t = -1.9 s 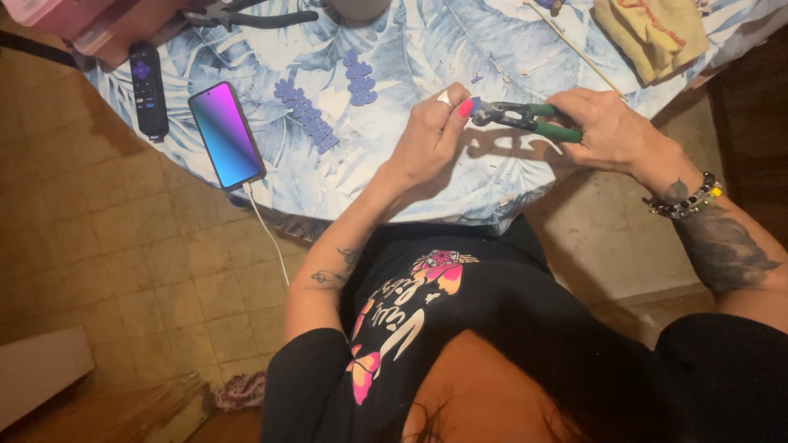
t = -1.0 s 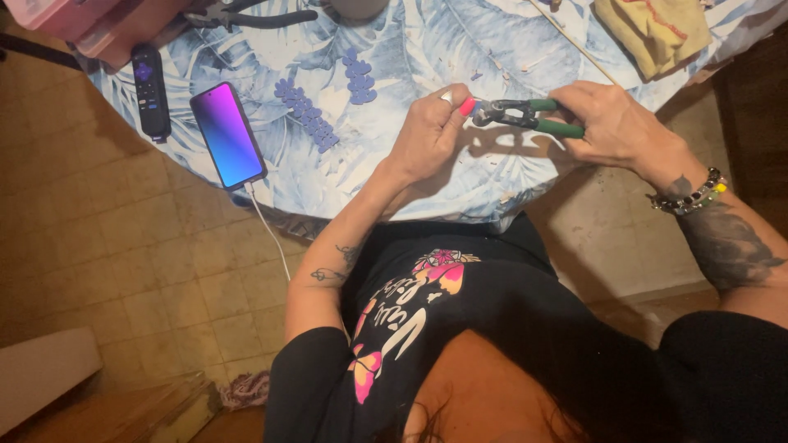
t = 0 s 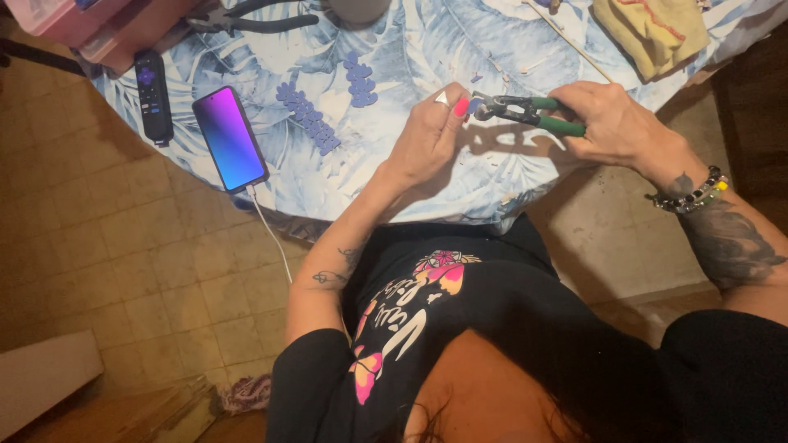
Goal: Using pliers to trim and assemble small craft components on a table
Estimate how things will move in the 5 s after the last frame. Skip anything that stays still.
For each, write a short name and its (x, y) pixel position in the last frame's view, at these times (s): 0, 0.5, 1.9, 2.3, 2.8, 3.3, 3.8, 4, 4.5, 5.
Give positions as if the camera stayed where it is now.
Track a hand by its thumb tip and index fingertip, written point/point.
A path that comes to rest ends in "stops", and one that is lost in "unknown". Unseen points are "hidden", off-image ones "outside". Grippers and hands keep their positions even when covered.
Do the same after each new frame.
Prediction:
green-handled nipper pliers: (526, 111) (526, 112) (526, 112) (525, 116) (527, 114) (527, 116) (550, 100) (541, 122) (520, 109) (519, 107)
small blue petal-shaped piece: (474, 106) (474, 108) (474, 109) (475, 110) (476, 110) (476, 111) (479, 114) (476, 117) (476, 135) (477, 135)
left hand: (462, 102)/(462, 121) (466, 104)/(462, 121) (465, 105)/(456, 124) (466, 107)/(461, 125) (466, 106)/(459, 126) (466, 108)/(454, 126) (474, 123)/(482, 131) (471, 126)/(479, 132) (466, 130)/(490, 127) (468, 130)/(488, 130)
right hand: (560, 125)/(554, 110) (560, 129)/(554, 108) (564, 129)/(551, 102) (559, 132)/(554, 116) (568, 133)/(550, 103) (546, 124)/(558, 123) (500, 137)/(514, 114) (485, 139)/(501, 133) (479, 134)/(485, 119) (477, 140)/(489, 112)

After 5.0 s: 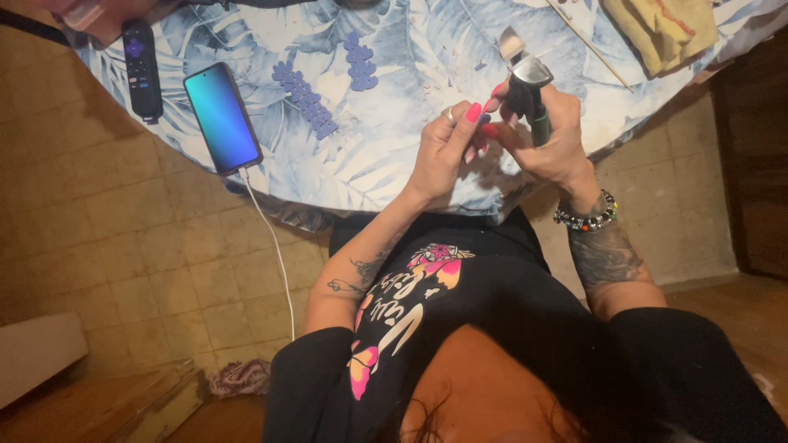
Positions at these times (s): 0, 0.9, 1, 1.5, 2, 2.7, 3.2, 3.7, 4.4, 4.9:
green-handled nipper pliers: (529, 91) (513, 82) (511, 81) (515, 101) (507, 106) (509, 104) stops
small blue petal-shaped piece: (484, 119) (486, 120) (485, 121) (442, 92) (448, 88) (449, 88) (455, 89) stops
left hand: (475, 114)/(495, 115) (480, 128)/(489, 141) (479, 130)/(489, 136) (437, 79)/(428, 113) (441, 76)/(427, 106) (444, 75)/(428, 107) (449, 76)/(431, 106) (450, 80)/(430, 107) (452, 85)/(438, 110) (450, 78)/(431, 107)
right hand: (484, 125)/(498, 96) (489, 121)/(491, 94) (487, 121)/(492, 96) (538, 127)/(528, 101) (529, 129)/(525, 101) (527, 125)/(538, 116) (546, 124)/(531, 102) (530, 122)/(545, 114) (541, 120)/(544, 112) (551, 133)/(533, 103)

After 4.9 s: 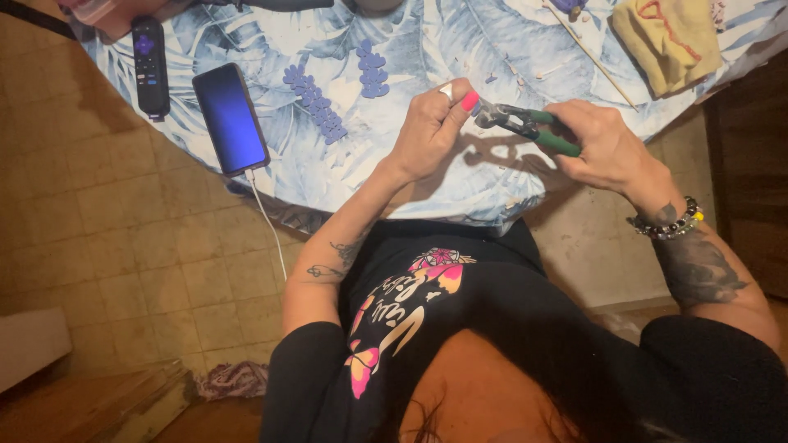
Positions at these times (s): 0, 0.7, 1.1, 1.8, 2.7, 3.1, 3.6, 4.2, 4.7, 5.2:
right hand: (560, 151)/(543, 121) (548, 134)/(545, 129) (549, 138)/(543, 126) (558, 142)/(545, 127) (559, 140)/(541, 111) (553, 139)/(543, 118) (559, 143)/(543, 114) (556, 144)/(538, 120) (557, 158)/(535, 129) (540, 152)/(536, 127)

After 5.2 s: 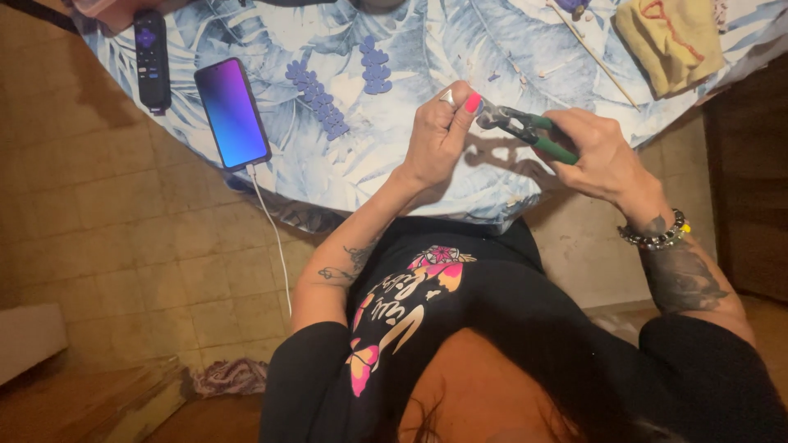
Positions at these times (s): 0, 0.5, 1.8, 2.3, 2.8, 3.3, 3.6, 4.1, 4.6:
green-handled nipper pliers: (526, 128) (526, 126) (602, 64) (588, 65) (600, 50) stops
small blue petal-shaped piece: (478, 108) (478, 108) (469, 108) (471, 112) (462, 118) (401, 48) (368, 9) (362, 13) (364, 22)
left hand: (472, 99)/(454, 126) (473, 99)/(451, 134) (468, 97)/(481, 101) (459, 94)/(485, 103) (445, 130)/(466, 106) (384, 115)/(378, 63) (402, 130)/(419, 101) (409, 133)/(417, 102) (399, 118)/(409, 91)
right hand: (545, 150)/(541, 126) (542, 144)/(541, 129) (588, 91)/(639, 61) (568, 92)/(633, 51) (465, 129)/(463, 119) (405, 47)/(404, 47) (375, 13)/(379, 6) (367, 16)/(370, 2) (376, 21)/(371, 10)

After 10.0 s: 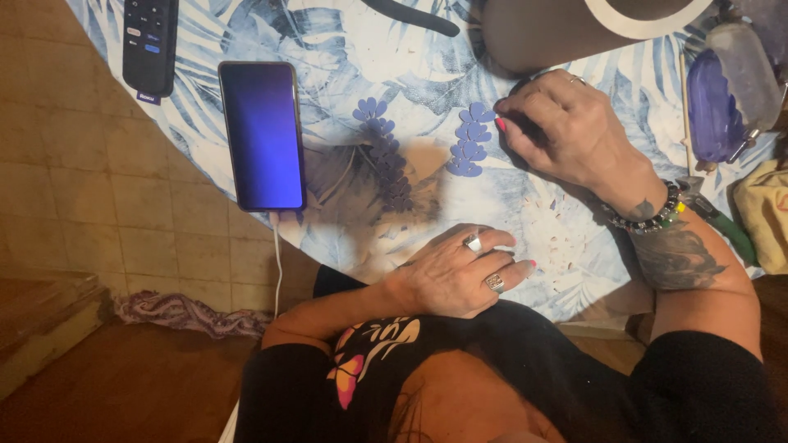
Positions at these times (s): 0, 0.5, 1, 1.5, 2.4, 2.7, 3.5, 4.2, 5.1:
left hand: (512, 274)/(528, 264) (511, 272)/(528, 264) (510, 270)/(528, 262) (511, 270)/(528, 263) (513, 270)/(526, 262) (511, 269)/(526, 262) (512, 268)/(527, 260) (515, 268)/(529, 263) (471, 331)/(505, 323)
right hand: (504, 119)/(506, 107) (504, 118)/(505, 107) (505, 117)/(505, 106) (504, 117)/(506, 106) (503, 120)/(492, 99) (505, 117)/(490, 100) (505, 121)/(501, 96) (506, 122)/(500, 100) (521, 408)/(505, 367)

